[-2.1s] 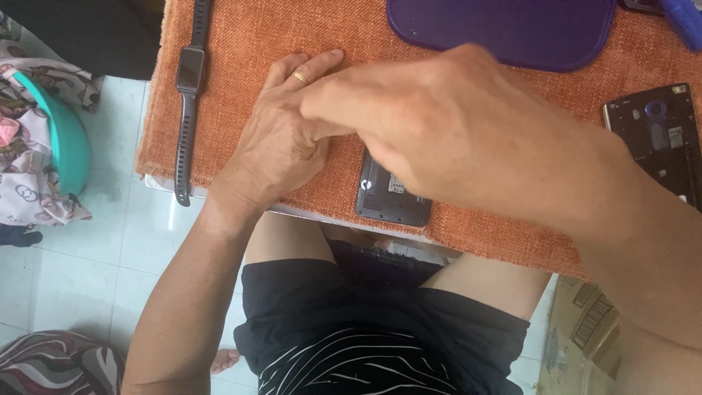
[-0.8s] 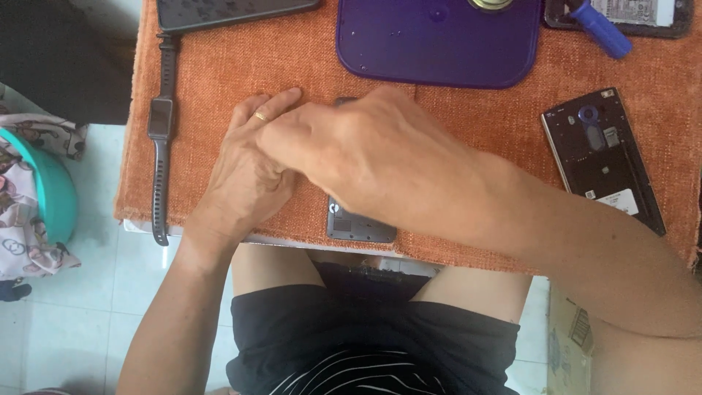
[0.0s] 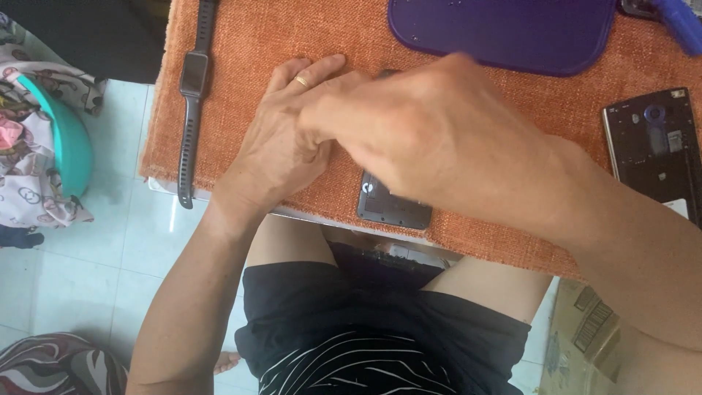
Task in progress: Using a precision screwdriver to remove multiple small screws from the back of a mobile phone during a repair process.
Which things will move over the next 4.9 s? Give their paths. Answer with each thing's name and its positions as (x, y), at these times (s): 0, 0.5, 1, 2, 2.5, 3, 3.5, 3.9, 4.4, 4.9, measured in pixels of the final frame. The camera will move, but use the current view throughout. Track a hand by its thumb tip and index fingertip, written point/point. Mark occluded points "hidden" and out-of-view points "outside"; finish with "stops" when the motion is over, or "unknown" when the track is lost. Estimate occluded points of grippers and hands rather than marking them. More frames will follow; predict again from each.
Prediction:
left hand: (331, 107)/(365, 93) (320, 109)/(358, 96) (322, 115)/(377, 125) (321, 112)/(361, 110) (324, 109)/(370, 124) (328, 109)/(372, 123) (318, 110)/(357, 95) (337, 110)/(376, 124) (331, 109)/(371, 120) (325, 110)/(370, 127)
right hand: (351, 114)/(336, 140) (358, 123)/(322, 136) (354, 113)/(319, 102) (365, 114)/(333, 125) (362, 111)/(326, 112) (361, 109)/(351, 114) (383, 114)/(335, 132) (365, 114)/(314, 104) (363, 106)/(343, 112) (355, 111)/(338, 110)

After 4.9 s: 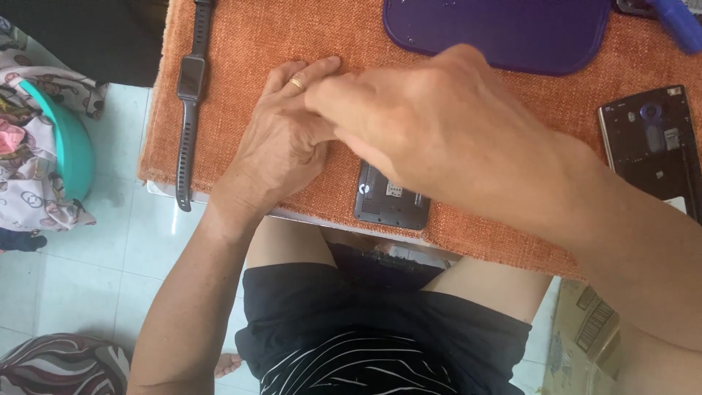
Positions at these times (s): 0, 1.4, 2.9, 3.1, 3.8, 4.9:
left hand: (321, 111)/(366, 127) (322, 108)/(366, 103) (331, 110)/(353, 80) (308, 109)/(354, 104) (327, 116)/(378, 121) (308, 150)/(347, 143)
right hand: (348, 112)/(331, 111) (374, 119)/(315, 130) (380, 123)/(322, 137) (369, 116)/(305, 109) (362, 119)/(309, 114) (323, 137)/(273, 125)

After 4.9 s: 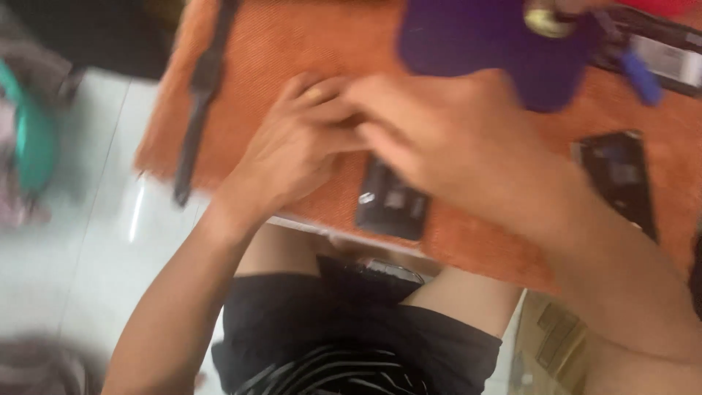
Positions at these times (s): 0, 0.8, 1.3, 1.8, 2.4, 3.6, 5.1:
left hand: (335, 141)/(375, 141) (261, 211)/(261, 179) (318, 145)/(349, 125) (352, 122)/(380, 135) (358, 121)/(403, 138) (365, 117)/(409, 138) (361, 112)/(392, 126)
right hand: (373, 128)/(329, 106) (249, 218)/(234, 223) (363, 157)/(300, 146) (406, 129)/(365, 115) (406, 115)/(366, 95) (399, 111)/(361, 101) (401, 118)/(369, 109)

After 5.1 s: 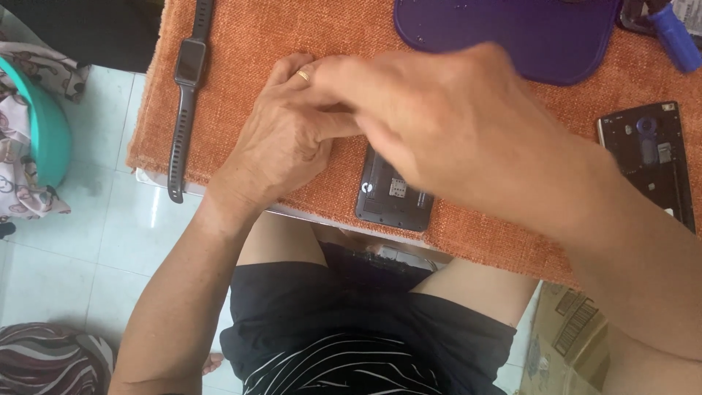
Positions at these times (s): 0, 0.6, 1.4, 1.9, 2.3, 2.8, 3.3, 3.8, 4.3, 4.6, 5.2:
left hand: (334, 101)/(368, 112) (333, 104)/(376, 126) (344, 101)/(375, 113) (335, 104)/(369, 97) (340, 101)/(377, 112) (335, 104)/(367, 95) (334, 103)/(367, 99) (335, 102)/(371, 111) (331, 106)/(367, 114) (339, 104)/(357, 81) (336, 102)/(362, 85)
right hand: (363, 102)/(326, 97) (357, 95)/(329, 99) (362, 101)/(342, 101) (377, 115)/(326, 127) (370, 99)/(350, 107) (369, 115)/(329, 125) (369, 108)/(333, 102) (363, 98)/(355, 98) (365, 109)/(344, 119) (365, 118)/(334, 127) (376, 113)/(330, 132)

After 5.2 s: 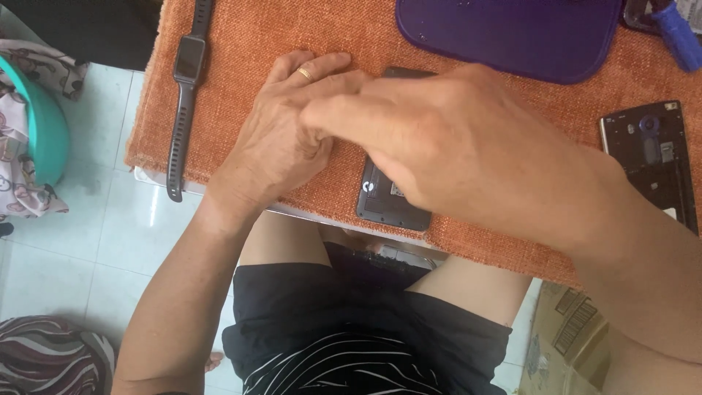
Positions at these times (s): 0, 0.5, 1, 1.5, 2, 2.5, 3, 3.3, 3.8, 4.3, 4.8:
left hand: (335, 100)/(361, 84) (330, 99)/(368, 98) (341, 99)/(373, 111) (341, 100)/(364, 82) (330, 102)/(364, 100) (337, 102)/(370, 111) (331, 103)/(366, 115) (335, 101)/(374, 115) (333, 103)/(375, 108) (331, 103)/(369, 118) (342, 99)/(371, 110)
right hand: (375, 111)/(329, 131) (359, 100)/(324, 93) (364, 106)/(346, 104) (392, 125)/(331, 140) (378, 109)/(332, 116) (373, 92)/(367, 110) (358, 110)/(338, 114) (363, 108)/(330, 104) (385, 116)/(324, 114) (361, 105)/(326, 96) (366, 99)/(339, 102)

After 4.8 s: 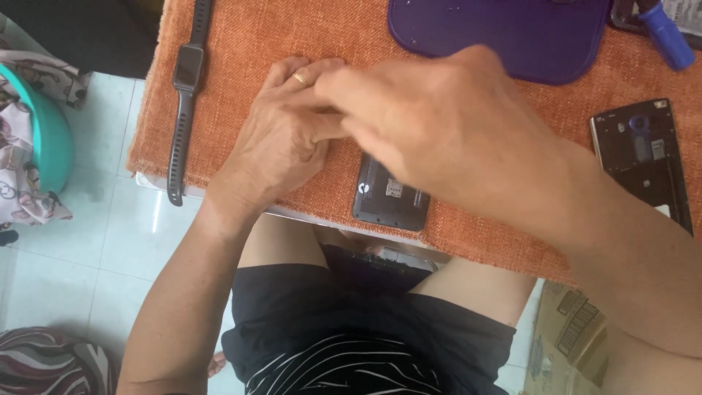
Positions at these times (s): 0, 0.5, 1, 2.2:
left hand: (338, 102)/(367, 113) (339, 104)/(369, 115) (336, 105)/(373, 115) (329, 107)/(357, 100)
right hand: (359, 102)/(332, 105) (355, 104)/(345, 109) (360, 107)/(315, 105) (376, 121)/(316, 118)

